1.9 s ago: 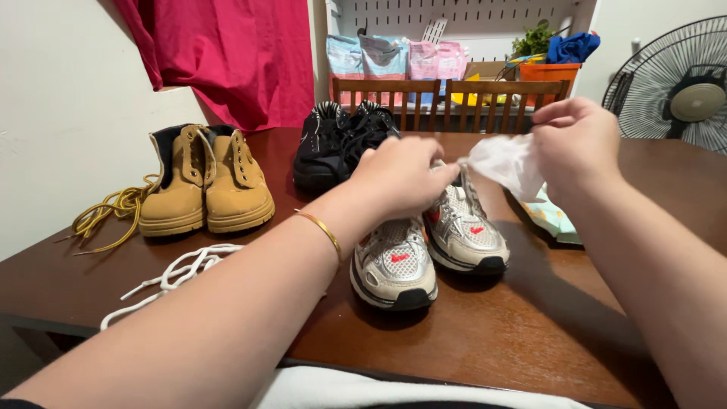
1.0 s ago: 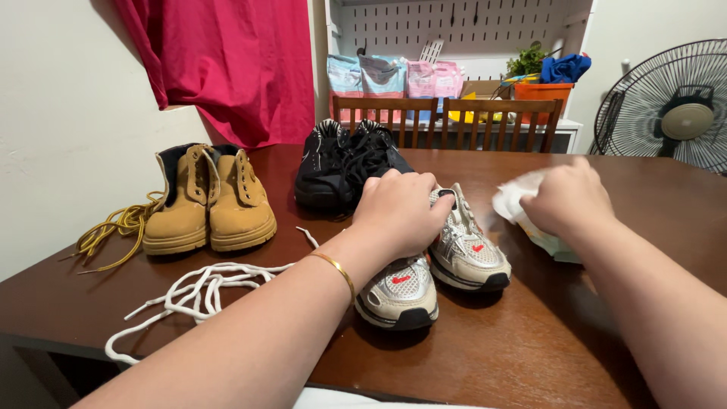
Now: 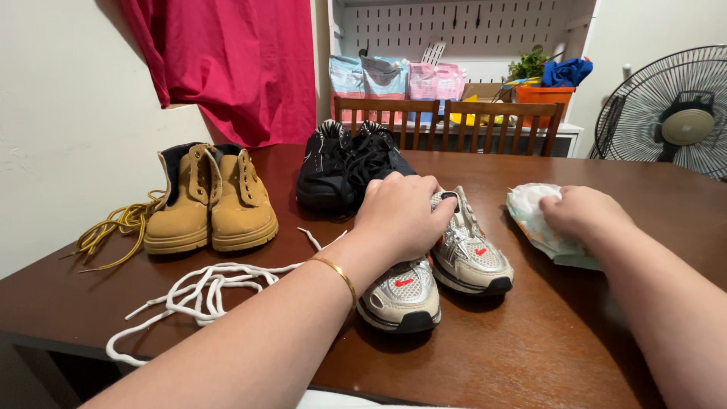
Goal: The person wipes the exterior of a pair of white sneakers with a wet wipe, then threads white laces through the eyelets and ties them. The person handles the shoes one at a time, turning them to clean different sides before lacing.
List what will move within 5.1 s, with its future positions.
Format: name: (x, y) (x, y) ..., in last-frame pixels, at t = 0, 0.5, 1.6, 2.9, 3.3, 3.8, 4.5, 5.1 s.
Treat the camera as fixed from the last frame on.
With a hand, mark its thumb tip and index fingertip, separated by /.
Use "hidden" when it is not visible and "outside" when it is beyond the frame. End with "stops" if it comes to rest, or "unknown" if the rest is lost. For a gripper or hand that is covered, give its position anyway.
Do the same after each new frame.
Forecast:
white wet wipe: (532, 199) (538, 182) stops
white sneaker with red logo: (400, 286) (392, 266) (387, 238) (383, 250) stops
white sneaker with red logo: (469, 245) (469, 245) (452, 227) (461, 247) (466, 258) stops
white shoelace: (216, 282) (216, 282) (216, 282) (290, 259) (383, 176) (326, 182) (419, 110) (366, 192)
left hand: (454, 201)/(433, 204) (404, 171)/(400, 164) (396, 218)/(374, 183) (314, 203)/(306, 225) (375, 156)/(374, 153) (410, 139)/(416, 136) (277, 95)/(278, 95) (325, 140)/(322, 143)
right hand: (543, 202)/(557, 200) (459, 177)/(455, 166) (427, 214)/(442, 186) (440, 184)/(446, 177) (401, 150)/(392, 134) (428, 162)/(416, 174) (614, 141)/(591, 137) (454, 171)/(441, 183)

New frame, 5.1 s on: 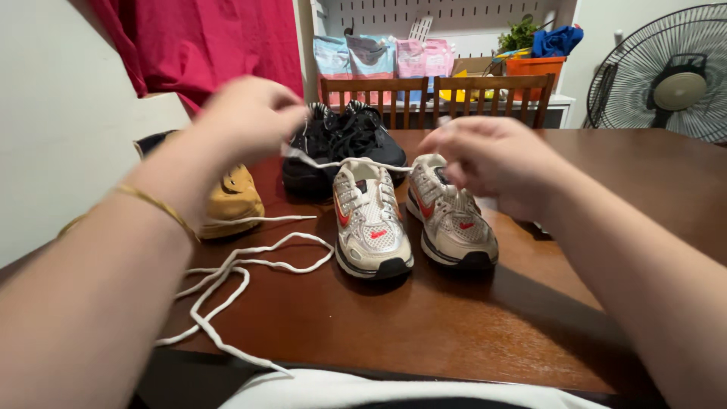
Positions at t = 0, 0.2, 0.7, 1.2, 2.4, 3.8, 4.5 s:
white sneaker with red logo: (452, 216) (452, 216) (452, 216) (452, 216) (447, 230) (444, 229) (442, 226)
white shoelace: (346, 162) (419, 158) (427, 156) (406, 179) (315, 200) stops
left hand: (306, 116)/(304, 120) (396, 173)/(403, 167) (414, 166)/(413, 115) (403, 171)/(406, 165) (438, 182)/(435, 183) (427, 193)/(432, 183) (432, 194)/(433, 175)
right hand: (440, 141)/(427, 153) (411, 179)/(410, 192) (426, 177)/(419, 188) (426, 171)/(423, 192) (447, 203)/(486, 213) (455, 200)/(471, 213) (476, 193)/(455, 190)

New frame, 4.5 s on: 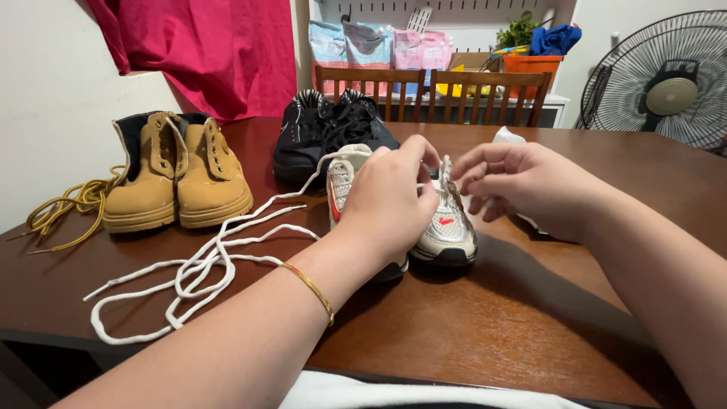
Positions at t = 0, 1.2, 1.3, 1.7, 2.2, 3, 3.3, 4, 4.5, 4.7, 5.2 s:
white shoelace: (309, 182) (330, 162) (329, 162) (321, 173) (326, 168) (335, 161) (333, 161) (326, 163) (324, 164) (325, 166) (317, 175)
left hand: (429, 187)/(430, 168) (439, 193)/(440, 171) (440, 193)/(442, 172) (440, 192)/(441, 174) (438, 196)/(450, 181) (441, 203)/(449, 181) (439, 205)/(449, 185) (447, 203)/(450, 184) (445, 203)/(448, 186) (445, 199)/(446, 184) (440, 199)/(448, 190)
right hand: (473, 188)/(452, 185) (464, 208)/(454, 201) (465, 208)/(454, 201) (464, 208)/(452, 198) (465, 206)/(453, 194) (465, 192)/(450, 197) (467, 197)/(450, 200) (475, 210)/(470, 207) (460, 217)/(471, 212) (460, 211)/(464, 212) (469, 201)/(470, 210)

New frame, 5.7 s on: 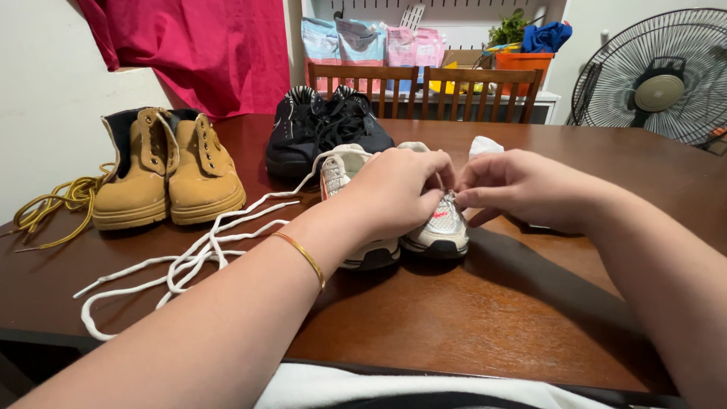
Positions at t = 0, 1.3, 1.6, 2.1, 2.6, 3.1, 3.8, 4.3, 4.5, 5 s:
white shoelace: (311, 173) (310, 173) (467, 198) (310, 173) (483, 184) (315, 168) (476, 187) (489, 180) (464, 192) (398, 174)
left hand: (438, 194)/(442, 190) (439, 193)/(437, 187) (439, 188)/(440, 188) (433, 166)/(433, 160) (444, 205)/(427, 201) (451, 201)/(426, 201) (452, 215)/(423, 200) (442, 213)/(424, 190) (373, 135)/(379, 119) (374, 153)/(365, 146)
right hand: (459, 194)/(459, 202) (463, 208)/(461, 205) (489, 190)/(495, 187) (465, 199)/(463, 196) (516, 164)/(530, 166) (457, 190)/(460, 192) (508, 171)/(522, 172) (562, 154)/(577, 156) (522, 147)/(522, 139) (463, 183)/(453, 174)

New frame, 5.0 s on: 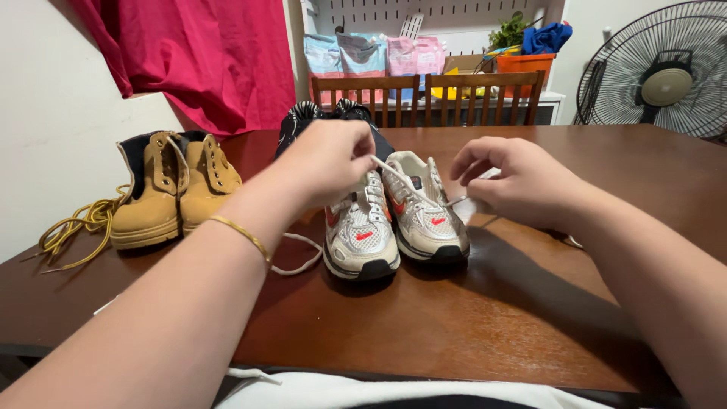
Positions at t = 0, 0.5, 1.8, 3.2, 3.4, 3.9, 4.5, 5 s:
white shoelace: (403, 182) (387, 153) (433, 154) (443, 264) (441, 265) (434, 254) stops
left hand: (378, 163)/(370, 157) (382, 133)/(380, 149) (387, 160)/(384, 169) (437, 176)/(431, 180) (437, 176)/(433, 181) (419, 211)/(425, 204) (416, 209)/(424, 202) (415, 206)/(422, 201)
right hand: (468, 188)/(457, 180) (435, 197)/(418, 164) (516, 145)/(513, 137) (441, 180)/(438, 178) (443, 179)/(439, 174) (449, 196)/(442, 185) (439, 204)/(436, 201) (434, 206)/(437, 206)

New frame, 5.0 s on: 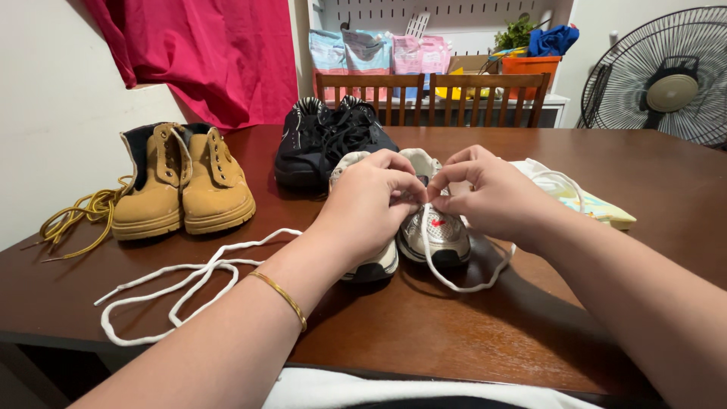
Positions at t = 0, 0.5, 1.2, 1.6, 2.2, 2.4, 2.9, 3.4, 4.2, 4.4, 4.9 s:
white shoelace: (429, 252) (428, 253) (428, 256) (429, 253) (422, 251) (416, 249) (327, 154) (440, 198) (352, 156) (335, 145) (302, 132)
left hand: (415, 206)/(422, 201) (421, 214)/(410, 205) (418, 217)/(408, 215) (423, 210)/(411, 210) (424, 207)/(414, 211) (407, 193)/(397, 196) (184, 72)/(194, 87) (411, 194)/(402, 180) (305, 118)/(307, 135) (265, 95)/(265, 102) (165, 34)/(179, 64)
right hand: (434, 206)/(436, 206) (437, 207)/(429, 206) (436, 211)/(427, 211) (440, 202)/(430, 200) (442, 203)/(434, 205) (436, 192)/(430, 207) (445, 175)/(438, 203) (461, 197)/(428, 197) (460, 204)/(426, 208) (463, 204)/(428, 211) (456, 185)/(436, 189)

